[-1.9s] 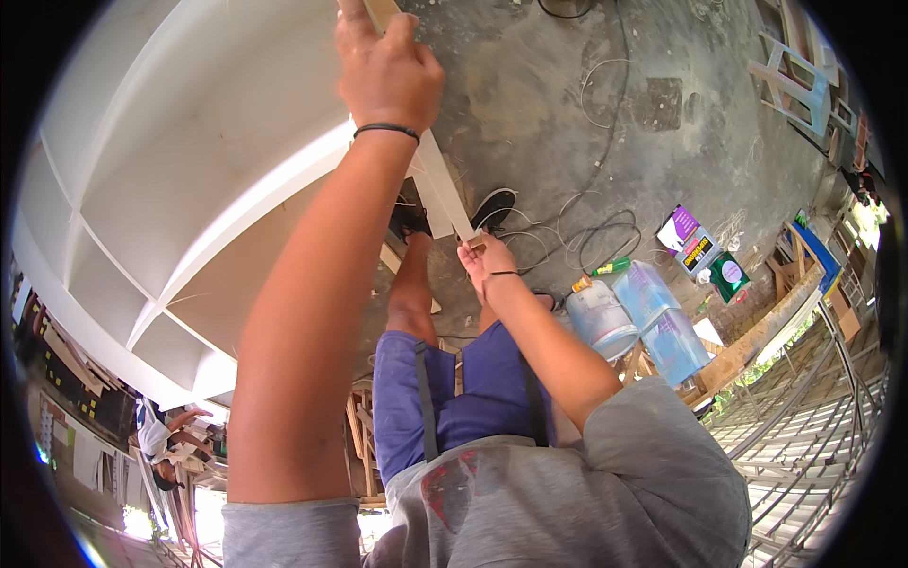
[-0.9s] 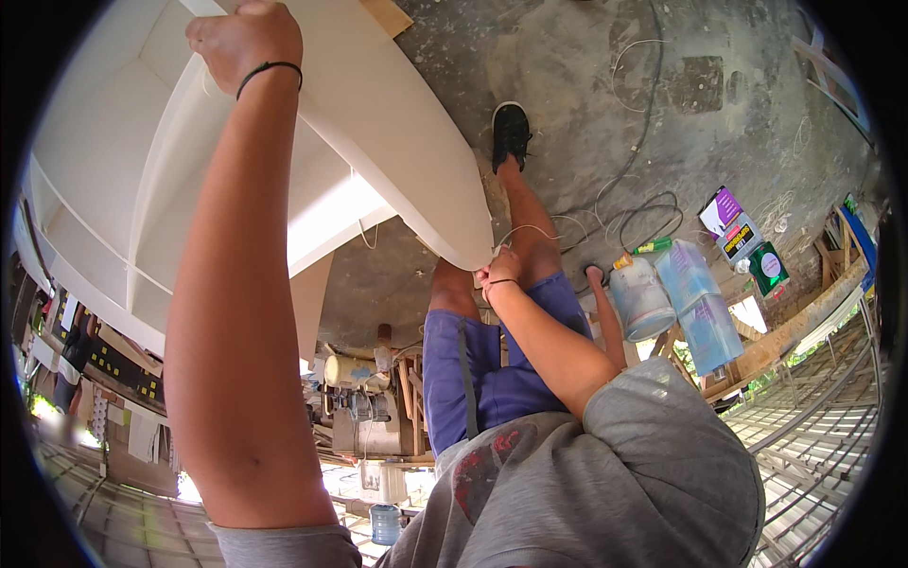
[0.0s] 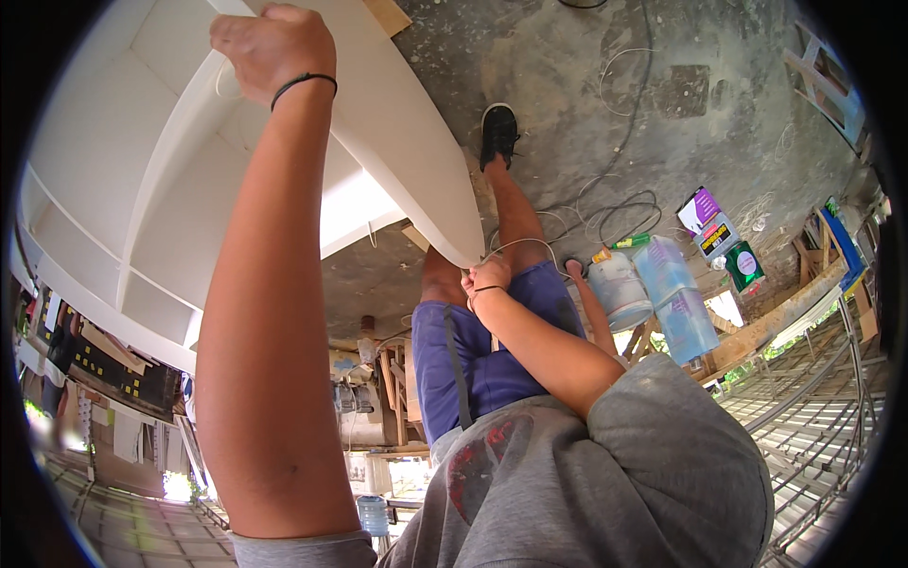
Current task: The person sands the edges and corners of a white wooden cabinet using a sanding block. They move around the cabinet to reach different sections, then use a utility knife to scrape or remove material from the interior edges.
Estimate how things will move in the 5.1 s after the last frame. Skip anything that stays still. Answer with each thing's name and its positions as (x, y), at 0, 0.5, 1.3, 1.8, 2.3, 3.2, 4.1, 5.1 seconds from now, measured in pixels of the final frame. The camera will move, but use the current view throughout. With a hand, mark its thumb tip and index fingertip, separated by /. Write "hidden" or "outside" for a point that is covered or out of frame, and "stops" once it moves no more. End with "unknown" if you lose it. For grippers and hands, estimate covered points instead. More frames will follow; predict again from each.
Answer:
small white wooden sanding block: (470, 271) (476, 266) (481, 253) (483, 251) (481, 251) (476, 277) (476, 256) (468, 249)
left hand: (269, 17)/(242, 33) outside/(231, 9) (313, 180)/(292, 165) (306, 184)/(286, 173) (309, 189)/(295, 175) (298, 189)/(285, 177) (304, 192)/(297, 187) (305, 195)/(299, 194)
right hand: (485, 256)/(480, 260) (485, 245)/(473, 262) (471, 265)/(488, 244) (468, 252)/(486, 244) (466, 252)/(483, 244) (470, 282)/(482, 267) (467, 255)/(480, 246) (456, 251)/(472, 240)

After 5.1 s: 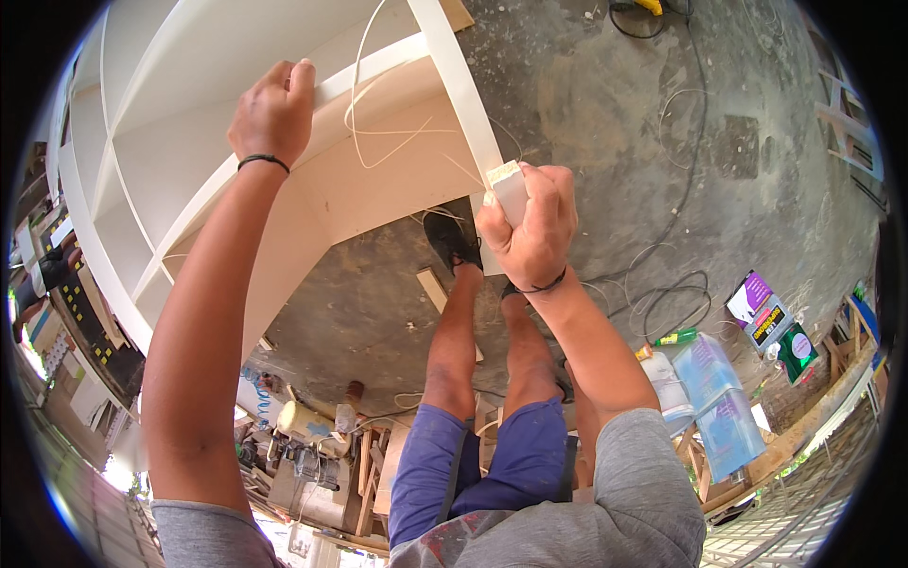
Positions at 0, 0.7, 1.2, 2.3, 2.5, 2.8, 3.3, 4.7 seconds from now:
small white wooden sanding block: (508, 190) (506, 156) (480, 81) (524, 188) (509, 172) (483, 155) (491, 145) (455, 18)
left hand: (301, 64)/(297, 88) (310, 65)/(309, 78) (313, 68)/(314, 82) (312, 74)/(313, 94) (308, 81)/(309, 98) (305, 86)/(308, 103) (315, 86)/(315, 105) (325, 87)/(318, 109)
right hand: (488, 197)/(518, 164) (485, 164)/(513, 136) (455, 90)/(489, 78) (510, 201)/(532, 167) (494, 186)/(520, 150) (471, 174)/(499, 135) (479, 154)/(501, 119) (431, 29)/(468, 17)

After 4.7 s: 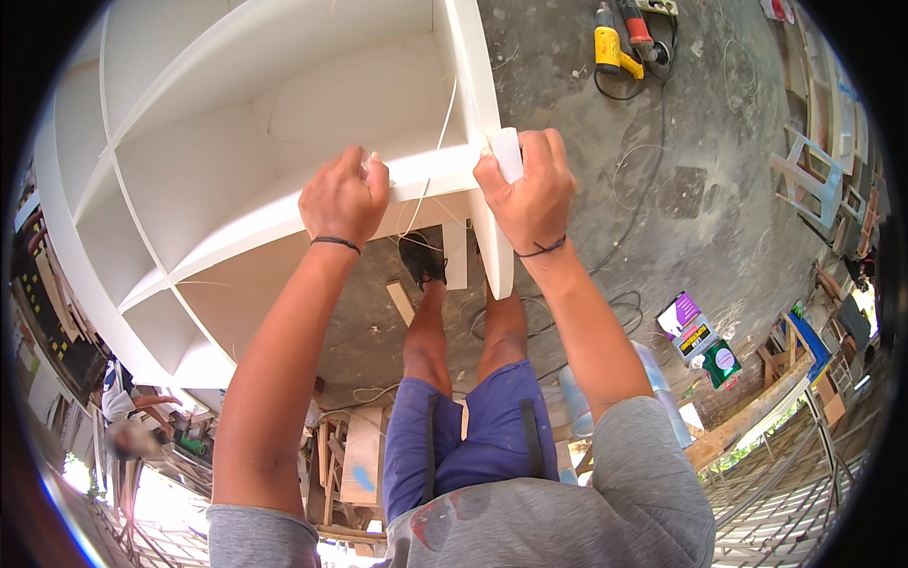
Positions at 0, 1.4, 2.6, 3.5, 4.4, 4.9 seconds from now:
small white wooden sanding block: (505, 153) (619, 202) (531, 199) (507, 153) (509, 146) (505, 113)
left hand: (374, 161)/(363, 177) (485, 167)/(447, 114) (309, 145)/(295, 170) (321, 175)/(317, 183) stops
right hand: (485, 157)/(514, 155) (619, 196)/(611, 197) (519, 209)/(535, 187) (486, 156)/(508, 140) (490, 152)/(509, 137) (484, 119)/(506, 110)

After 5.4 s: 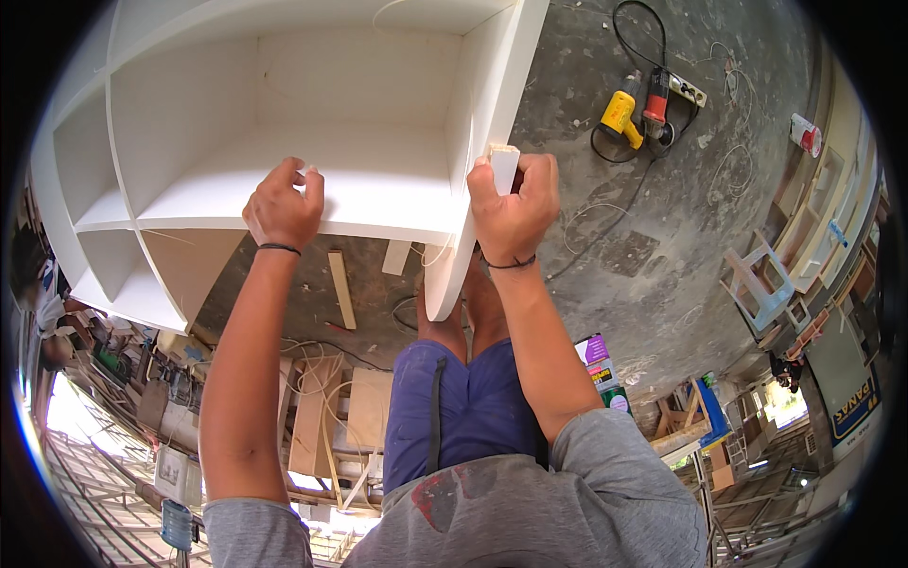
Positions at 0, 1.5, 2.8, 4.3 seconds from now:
small white wooden sanding block: (502, 168) (567, 25) (588, 109) (421, 293)
left hand: (310, 172)/(302, 171) (300, 176)/(294, 171) (522, 163)/(496, 138) outside
right hand: (482, 164)/(505, 168) (555, 16)/(562, 36) (598, 84)/(569, 99) (429, 292)/(410, 308)

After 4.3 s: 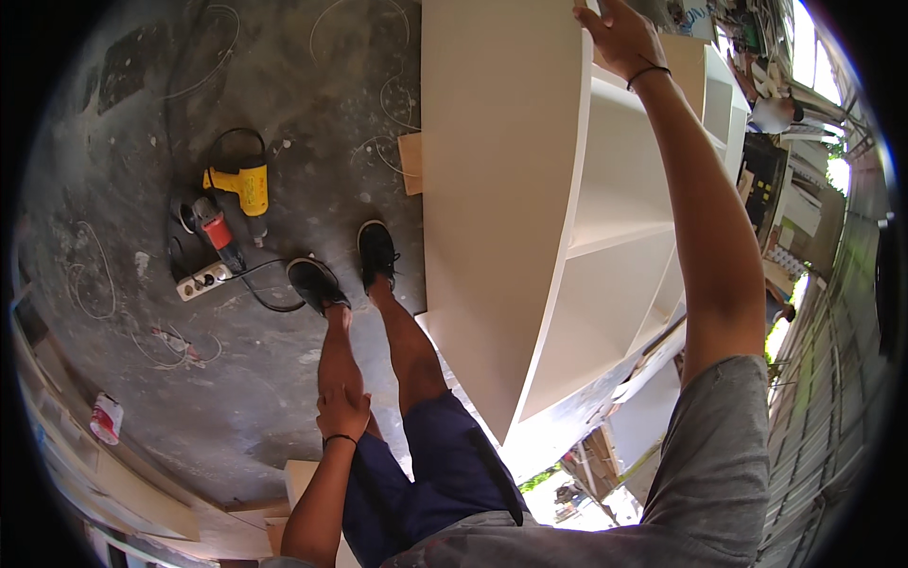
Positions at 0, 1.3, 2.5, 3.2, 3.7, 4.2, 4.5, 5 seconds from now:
small white wooden sanding block: (583, 9) (583, 85) (569, 193) hidden hidden hidden hidden (548, 274)
left hand: (366, 398)/(339, 386) (367, 403)/(349, 399) (367, 415)/(351, 413) (389, 437)/(374, 433) (393, 440)/(376, 436) stops
right hand: (583, 12)/outside (572, 98)/(593, 72) (557, 201)/(573, 175) (569, 163)/(585, 140) (578, 167)/(593, 146) (558, 184)/(574, 159) (559, 214)/(576, 190) (541, 283)/(558, 262)

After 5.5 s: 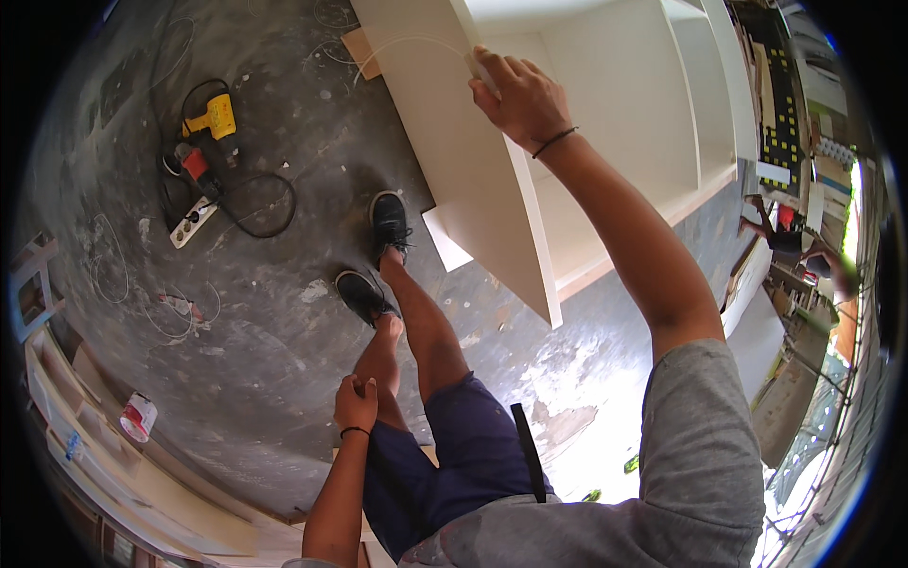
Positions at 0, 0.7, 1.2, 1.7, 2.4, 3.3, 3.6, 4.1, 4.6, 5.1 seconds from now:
small white wooden sanding block: (482, 72) (528, 243) (539, 300) (565, 356) (504, 471) (688, 203) (690, 157) (686, 163) (698, 137) outside
left hand: (372, 382)/(354, 378) (397, 416)/(380, 412) (408, 428)/(391, 421) (404, 428)/(390, 421) (533, 244)/(534, 228) (541, 281)/(537, 267) (555, 285)/(547, 269) (671, 141)/(655, 139) (526, 115)/(505, 95) (443, 156)/(409, 162)
right hand: (476, 84)/(480, 51) (524, 255)/(530, 228) (534, 312)/(542, 291) (560, 364)/(566, 348) (502, 473)/(507, 464) (683, 203)/(692, 198) (684, 156)/(693, 153) (680, 161)/(690, 156) (694, 140)/(695, 138) outside

